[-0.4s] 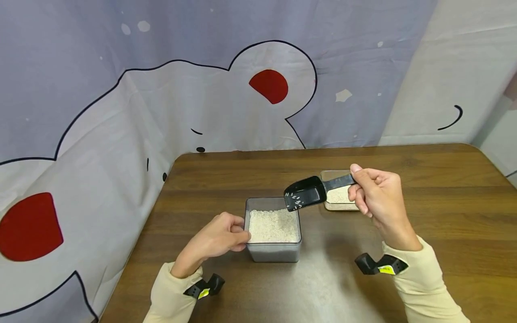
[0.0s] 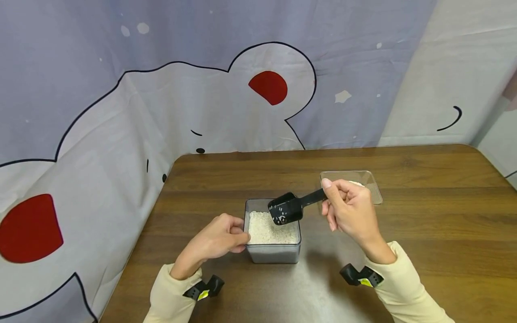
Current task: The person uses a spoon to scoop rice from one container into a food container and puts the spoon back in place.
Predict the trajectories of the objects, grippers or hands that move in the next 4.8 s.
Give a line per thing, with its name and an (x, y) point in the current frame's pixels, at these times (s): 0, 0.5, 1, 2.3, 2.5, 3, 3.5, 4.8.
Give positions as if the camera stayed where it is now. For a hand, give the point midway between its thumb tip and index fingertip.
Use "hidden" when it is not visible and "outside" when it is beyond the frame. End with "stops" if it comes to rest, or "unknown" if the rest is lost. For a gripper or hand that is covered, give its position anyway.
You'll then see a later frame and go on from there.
black plastic scoop: (298, 205) (290, 208) (289, 217) (285, 217) (287, 214) (290, 210) (303, 200) (362, 173)
right hand: (320, 192) (301, 207) (295, 210) (303, 203) (306, 199) (311, 194) (326, 184) (388, 166)

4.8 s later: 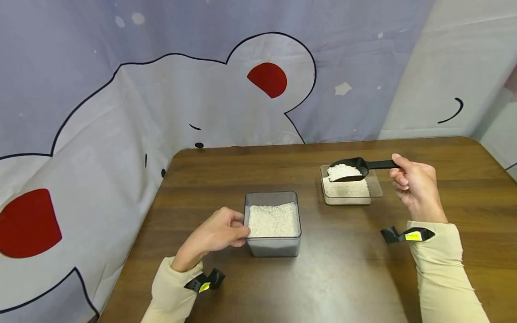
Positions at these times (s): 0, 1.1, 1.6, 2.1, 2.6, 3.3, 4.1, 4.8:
black plastic scoop: (362, 167) (366, 168) (357, 166) (328, 175) (302, 190) (289, 205) (284, 215) (285, 210)
right hand: (389, 160) (387, 157) (382, 157) (356, 163) (327, 178) (297, 202) (296, 200) (304, 192)

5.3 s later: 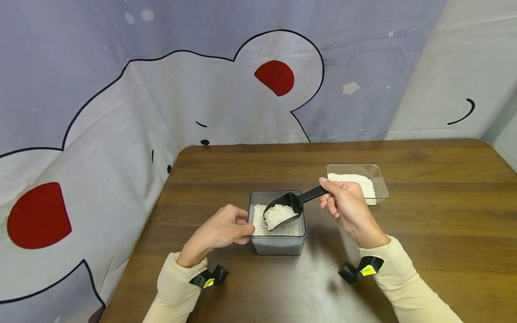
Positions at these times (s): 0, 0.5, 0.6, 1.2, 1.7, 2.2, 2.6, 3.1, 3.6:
black plastic scoop: (296, 203) (309, 191) (315, 187) (346, 173) (372, 168) (394, 169) (400, 172) (398, 171) hidden
right hand: (316, 185) (333, 175) (339, 173) (373, 165) (401, 163) (421, 162) stops

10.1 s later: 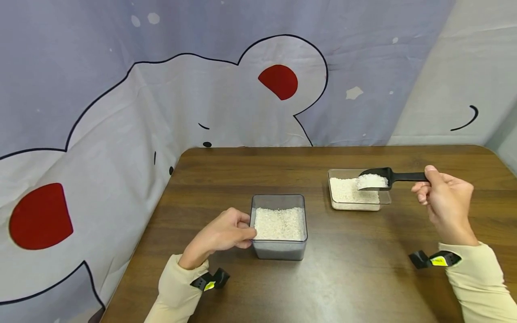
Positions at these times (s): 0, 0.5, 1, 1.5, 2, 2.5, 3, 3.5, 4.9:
black plastic scoop: (389, 178) (389, 171) (366, 175) (331, 189) (298, 210) (295, 215) (290, 219) (286, 219) (305, 199)
right hand: (419, 171) (411, 164) (393, 166) (358, 178) (318, 198) (300, 210) (303, 205) (304, 205) (331, 184)

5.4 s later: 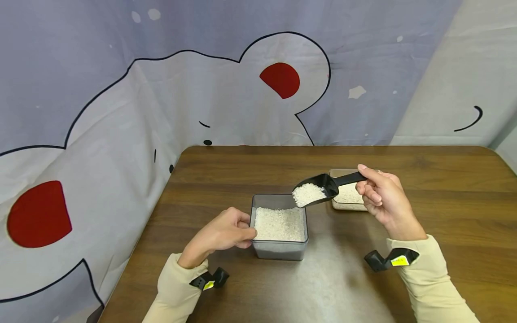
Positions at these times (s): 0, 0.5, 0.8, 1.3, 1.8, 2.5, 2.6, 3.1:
black plastic scoop: (330, 184) (356, 173) (379, 169) (401, 172) (403, 175) (392, 173) (387, 172) hidden
right hand: (358, 174) (384, 167) (409, 166) (431, 166) (428, 164) (418, 165) (413, 166) unknown

